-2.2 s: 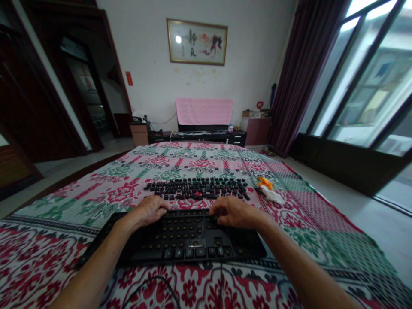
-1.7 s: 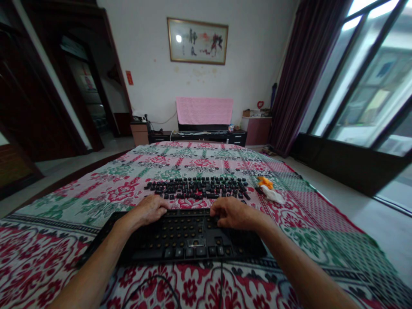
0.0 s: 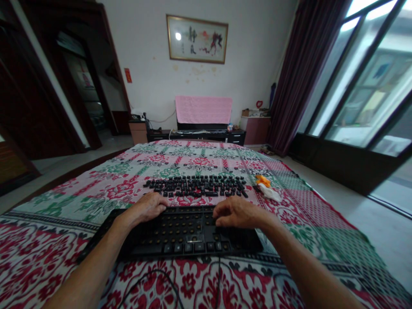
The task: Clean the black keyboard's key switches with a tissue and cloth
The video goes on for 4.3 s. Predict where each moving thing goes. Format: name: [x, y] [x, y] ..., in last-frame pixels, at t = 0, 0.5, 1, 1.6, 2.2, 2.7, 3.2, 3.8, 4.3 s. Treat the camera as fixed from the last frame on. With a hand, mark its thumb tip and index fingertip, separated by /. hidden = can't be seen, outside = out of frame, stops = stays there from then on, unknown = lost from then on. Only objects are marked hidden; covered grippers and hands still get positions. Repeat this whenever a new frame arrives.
right hand: [220, 225]/[218, 224] [229, 240]/[229, 241] [233, 242]/[229, 242] [231, 241]/[226, 243] stops

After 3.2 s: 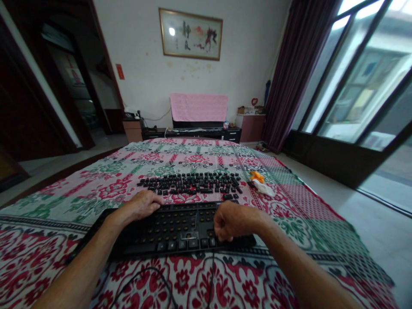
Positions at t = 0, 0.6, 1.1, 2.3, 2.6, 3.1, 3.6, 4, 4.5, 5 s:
right hand: [225, 237]/[222, 240] [225, 238]/[221, 240] [224, 238]/[220, 241] [223, 242]/[221, 243] [226, 241]/[222, 242] [224, 230]/[212, 230] [220, 224]/[211, 226] [218, 222]/[209, 222] [221, 229]/[217, 232] [225, 225]/[217, 231]

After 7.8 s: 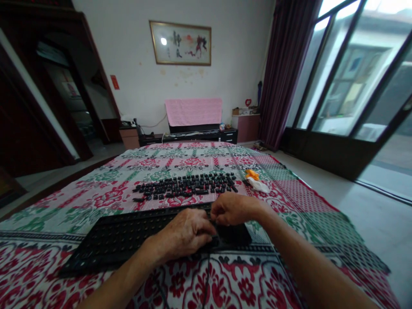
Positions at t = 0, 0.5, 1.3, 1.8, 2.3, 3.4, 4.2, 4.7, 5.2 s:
black keyboard: [162, 234] [162, 234] [162, 234] [162, 234] [162, 234] [161, 234] [162, 233] [162, 233] [155, 224]
right hand: [222, 221]/[219, 225] [219, 217]/[215, 221] [221, 238]/[222, 236] [220, 238]/[221, 236] [220, 239]/[223, 236] [236, 208]/[246, 215] [237, 214]/[247, 221] [237, 214]/[246, 221] [226, 210]/[233, 218]

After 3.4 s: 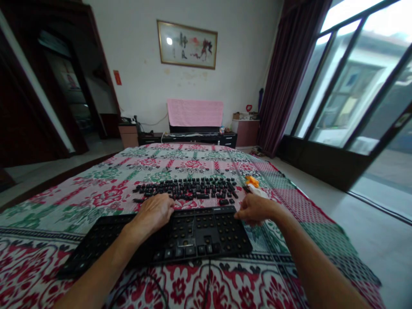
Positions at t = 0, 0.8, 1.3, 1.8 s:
black keyboard: [163, 238] [164, 237] [165, 237] [157, 227]
left hand: [173, 209]/[173, 213] [168, 210]/[172, 215] [174, 216]/[175, 215] [167, 209]/[167, 206]
right hand: [238, 215]/[247, 222] [238, 221]/[248, 228] [238, 222]/[247, 229] [228, 217]/[235, 225]

